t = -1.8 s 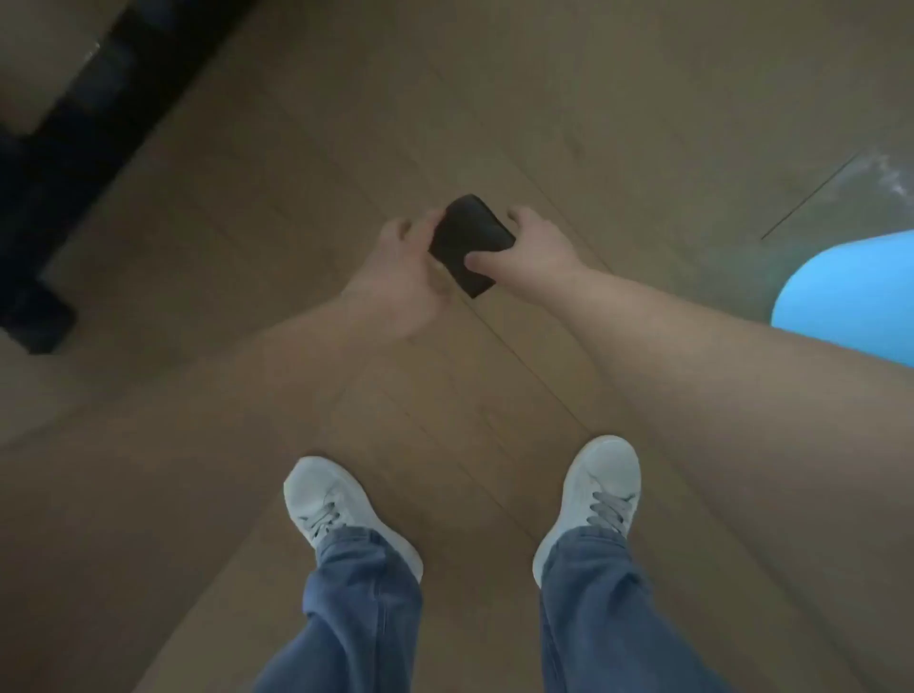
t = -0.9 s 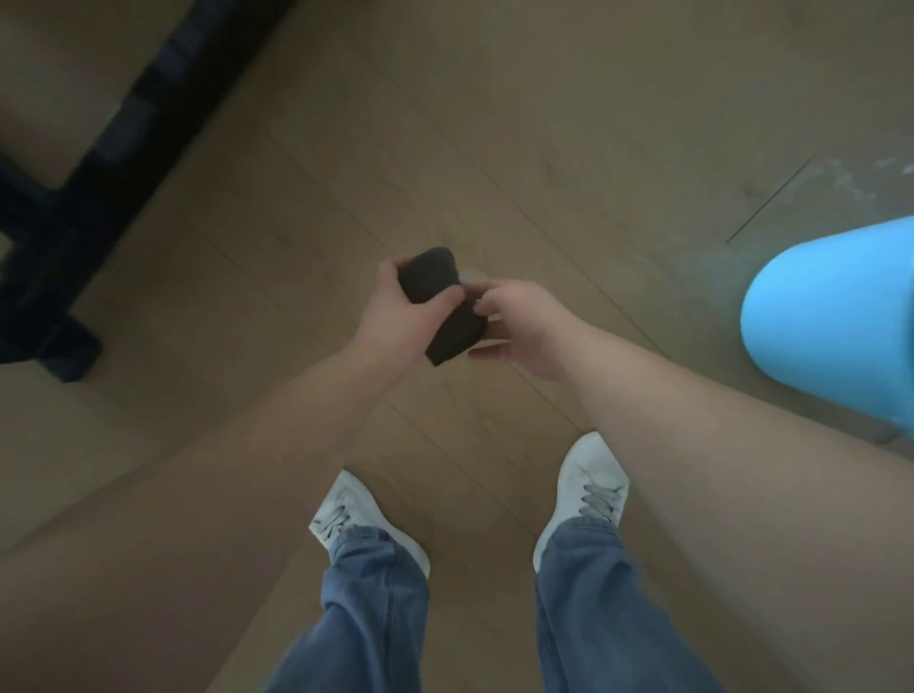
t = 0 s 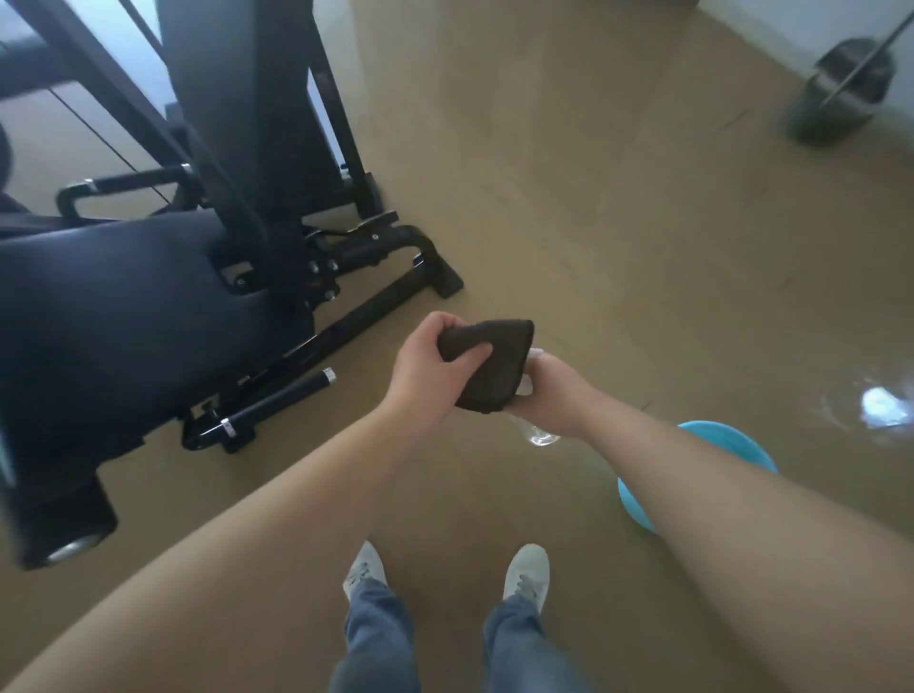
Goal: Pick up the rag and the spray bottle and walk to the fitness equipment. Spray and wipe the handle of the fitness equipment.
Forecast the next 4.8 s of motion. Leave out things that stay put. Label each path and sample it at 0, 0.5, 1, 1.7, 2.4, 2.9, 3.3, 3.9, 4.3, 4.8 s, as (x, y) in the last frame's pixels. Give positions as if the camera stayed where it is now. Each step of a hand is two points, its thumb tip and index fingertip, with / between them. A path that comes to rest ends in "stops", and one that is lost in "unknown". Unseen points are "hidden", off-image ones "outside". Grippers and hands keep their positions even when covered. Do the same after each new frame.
dark brown rag: (490, 363) (424, 244) (85, 52) outside outside outside outside outside outside outside
clear spray bottle with white trigger: (536, 404) (571, 269) (313, 102) (74, 84) outside outside outside outside outside outside
left hand: (486, 340)/(472, 333) (400, 176)/(366, 186) outside outside outside outside outside outside outside outside
right hand: (488, 401)/(491, 384) (539, 233)/(533, 225) (257, 48)/(312, 108) outside/(61, 57) outside outside outside outside outside outside

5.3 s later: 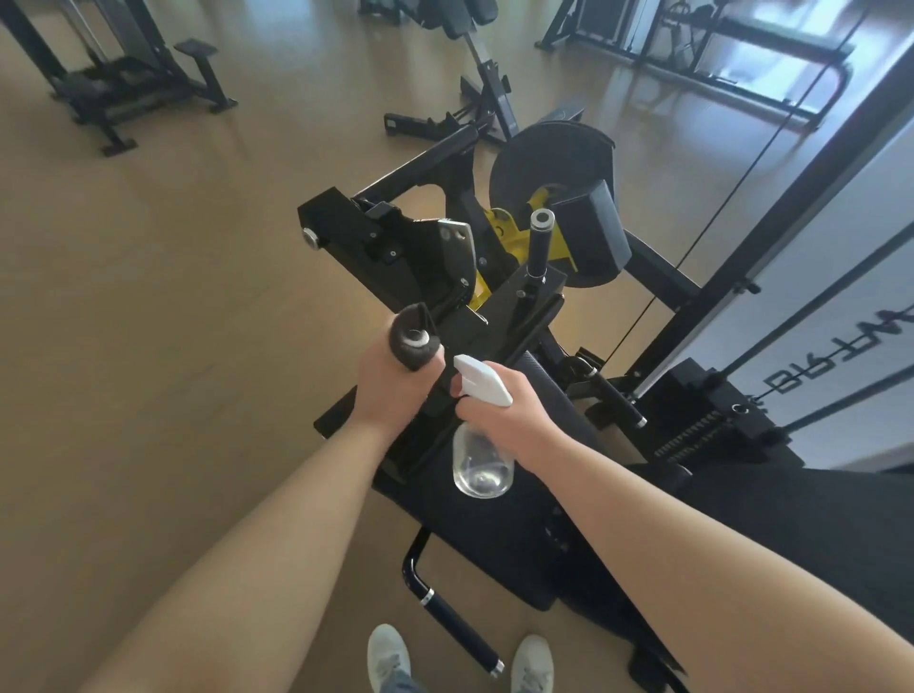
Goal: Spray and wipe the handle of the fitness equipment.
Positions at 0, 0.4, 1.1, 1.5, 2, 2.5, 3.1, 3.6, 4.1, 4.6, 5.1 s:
dark brown rag: (413, 340) (409, 384) (407, 377) (413, 353) (418, 326) (407, 386) (404, 380) (417, 324) (395, 380) (389, 296) (521, 271)
clear spray bottle with white trigger: (483, 432) (493, 461) (492, 454) (495, 436) (492, 435) (490, 461) (484, 450) (492, 432) (486, 443) (477, 411) (600, 352)
left hand: (435, 344)/(423, 334) (434, 389)/(420, 381) (430, 391)/(426, 371) (437, 360)/(424, 359) (449, 345)/(439, 330) (435, 394)/(407, 374) (436, 388)/(419, 382) (446, 339)/(428, 316) (411, 406)/(422, 378) (385, 264)/(400, 270) (517, 257)/(516, 254)
right hand: (460, 405)/(458, 390) (464, 436)/(462, 422) (465, 430)/(461, 413) (474, 414)/(471, 398) (466, 412)/(465, 394) (460, 439)/(459, 420) (456, 427)/(454, 410) (463, 409)/(464, 391) (456, 420)/(457, 399) (450, 381)/(453, 365) (570, 320)/(578, 304)

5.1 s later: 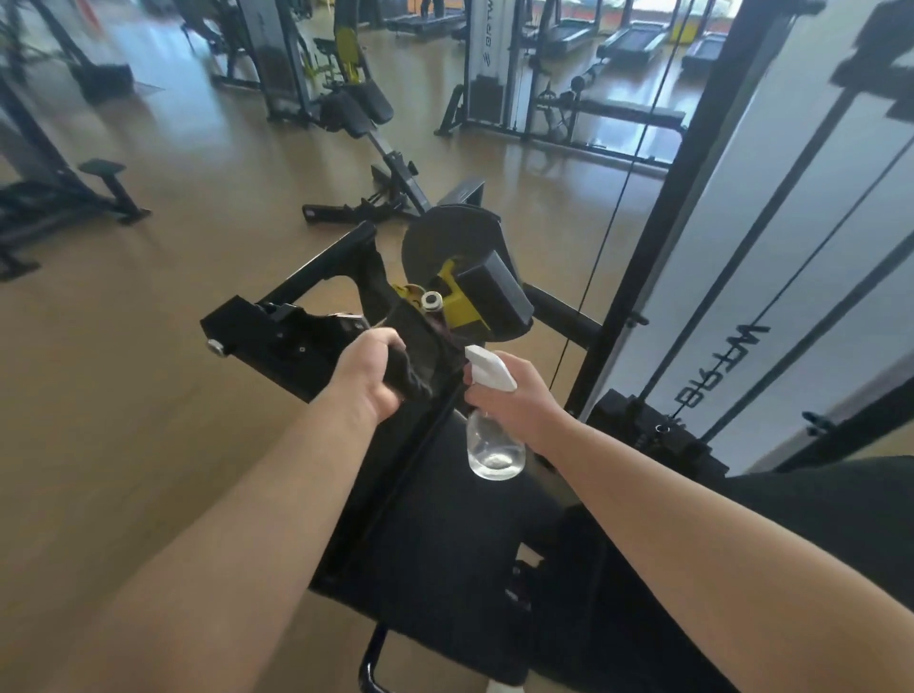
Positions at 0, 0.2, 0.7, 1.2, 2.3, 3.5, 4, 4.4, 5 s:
dark brown rag: (414, 354) (413, 365) (419, 334) (442, 320) (442, 312) (447, 321) (444, 315) (439, 303) (447, 332)
clear spray bottle with white trigger: (494, 416) (508, 394) (488, 379) (505, 389) (506, 374) (501, 388) (487, 370) (492, 373) (497, 375)
left hand: (406, 344)/(408, 339) (403, 366)/(397, 349) (412, 342)/(403, 305) (458, 328)/(419, 291) (459, 314)/(456, 306) (465, 318)/(458, 317) (459, 316)/(461, 308) (459, 301)/(450, 299) (468, 324)/(451, 331)
right hand: (463, 392)/(467, 377) (475, 373)/(478, 359) (467, 357)/(470, 350) (483, 364)/(487, 358) (483, 354)/(487, 343) (474, 368)/(479, 357) (467, 352)/(470, 345) (469, 355)/(471, 345) (475, 354)/(478, 352)

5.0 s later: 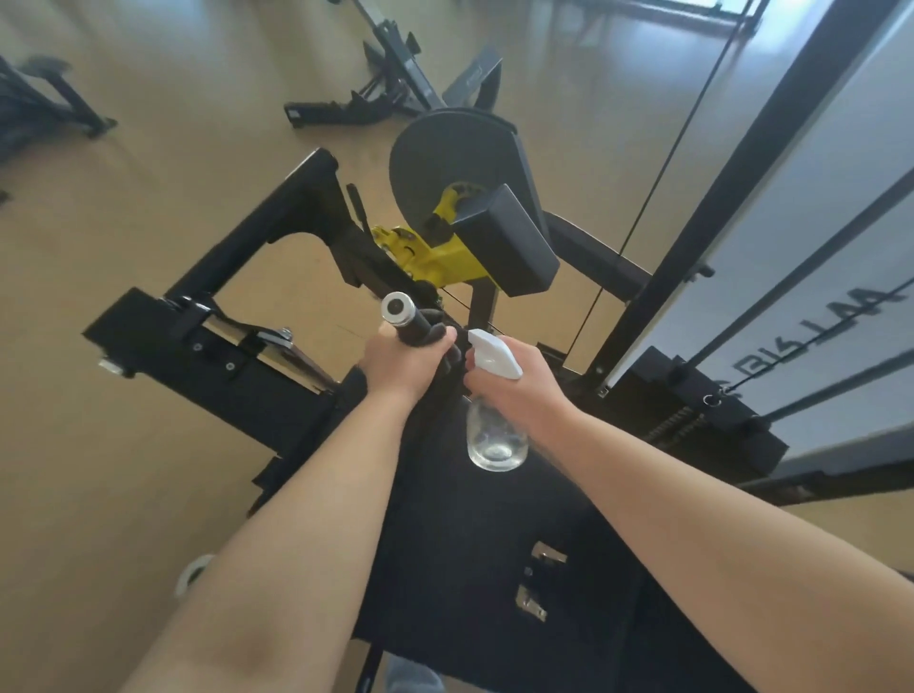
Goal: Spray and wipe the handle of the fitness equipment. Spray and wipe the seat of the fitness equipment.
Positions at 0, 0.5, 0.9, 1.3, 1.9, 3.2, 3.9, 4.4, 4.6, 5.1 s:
dark brown rag: (426, 330) (405, 284) (416, 325) (415, 340) (416, 455) (435, 625) (443, 581) (469, 585) (469, 585) (484, 550)
clear spray bottle with white trigger: (496, 404) (483, 391) (492, 400) (503, 426) (501, 519) outside (489, 672) (489, 633) (459, 616) (428, 568)
left hand: (455, 322)/(434, 325) (434, 267)/(427, 271) (445, 314)/(440, 306) (441, 332)/(427, 343) (420, 452)/(428, 420) (422, 621)/(434, 578) (460, 612)/(471, 567) (480, 669)/(505, 603) (457, 662)/(468, 577) (447, 580)/(437, 524)
right hand: (464, 375)/(470, 365) (454, 361)/(460, 349) (462, 372)/(464, 358) (465, 397)/(471, 381) (457, 483)/(466, 465) (490, 688)/outside (487, 636)/(491, 639) (474, 604)/(494, 592) (435, 614)/(456, 573) (442, 554)/(463, 520)

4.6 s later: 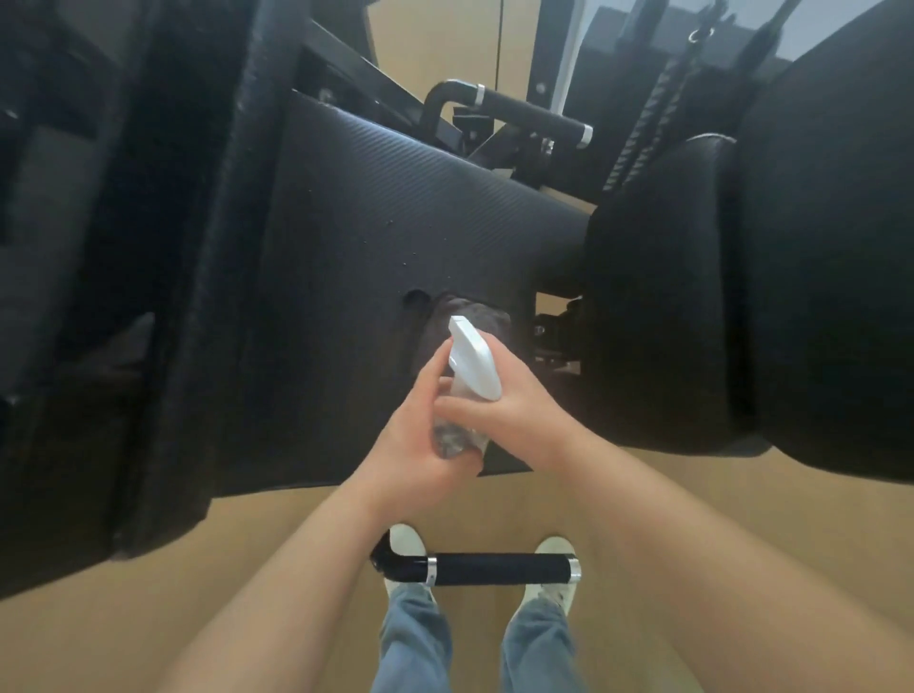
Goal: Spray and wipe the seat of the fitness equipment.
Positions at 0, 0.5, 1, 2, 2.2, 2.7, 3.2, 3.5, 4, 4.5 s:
dark brown rag: (460, 332) (470, 298) (477, 273) (539, 223) (486, 217) (440, 172) (372, 220) (414, 167) (393, 330) (396, 194)
clear spray bottle with white trigger: (467, 390) (392, 342) (409, 282) (425, 278) (407, 270) (387, 254) (370, 283) (383, 323) (389, 393) (367, 375)
left hand: (489, 448)/(461, 335) (428, 342)/(379, 278) (437, 272)/(391, 235) (449, 272)/(411, 231) (436, 255)/(392, 225) (410, 239)/(367, 216) (383, 258)/(338, 257) (401, 300)/(362, 295) (407, 372)/(350, 349) (376, 353)/(322, 346)
right hand: (430, 403)/(439, 337) (418, 345)/(429, 291) (437, 264)/(455, 218) (508, 206)/(553, 188) (438, 226)/(461, 180) (403, 182)/(414, 137) (374, 281)/(328, 253) (384, 194)/(377, 147) (399, 387)/(356, 344) (370, 214)/(363, 169)

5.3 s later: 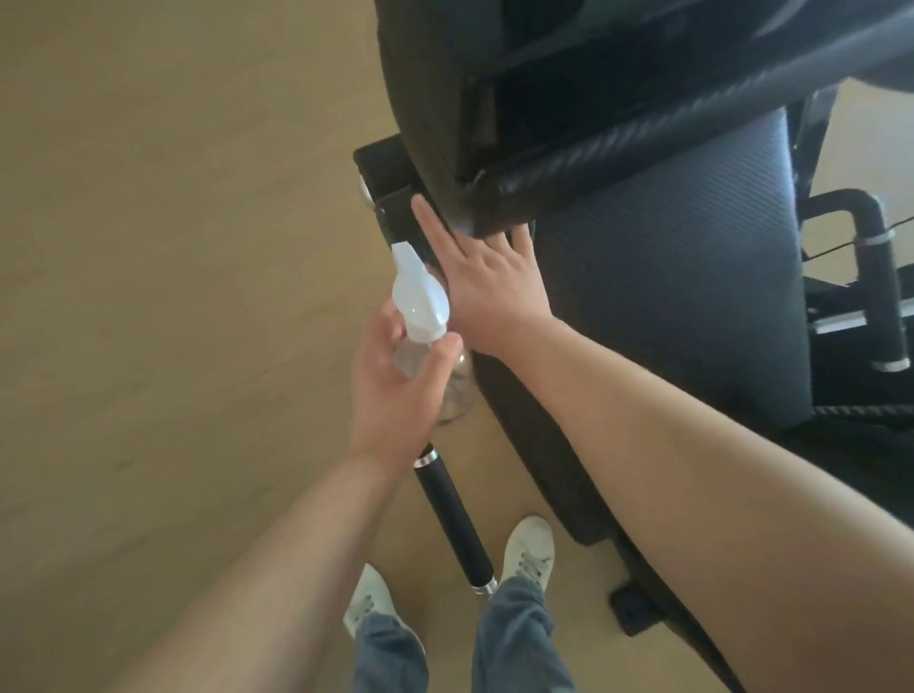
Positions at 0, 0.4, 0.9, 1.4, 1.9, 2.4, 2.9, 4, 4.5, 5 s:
dark brown rag: (576, 257) (484, 276) (516, 263) (548, 251) (757, 199) (719, 187) (678, 173) (755, 277) (595, 378) (605, 490)
clear spray bottle with white trigger: (428, 340) (424, 353) (429, 331) (518, 326) (671, 238) (675, 181) (648, 214) (578, 301) (528, 357) (530, 467)
left hand: (452, 335)/(429, 296) (448, 346)/(427, 311) (452, 320)/(431, 295) (560, 310)/(495, 255) (715, 227)/(667, 181) (707, 151)/(699, 118) (691, 189)/(653, 141) (607, 281)/(586, 245) (554, 342)/(547, 316) (552, 463)/(565, 437)
right hand: (429, 264)/(434, 200) (449, 337)/(438, 275) (449, 230)/(452, 196) (505, 312)/(488, 250) (720, 202)/(742, 155) (691, 107)/(698, 69) (630, 192)/(642, 133) (720, 274)/(761, 244) (555, 384)/(595, 345) (575, 472)/(630, 469)

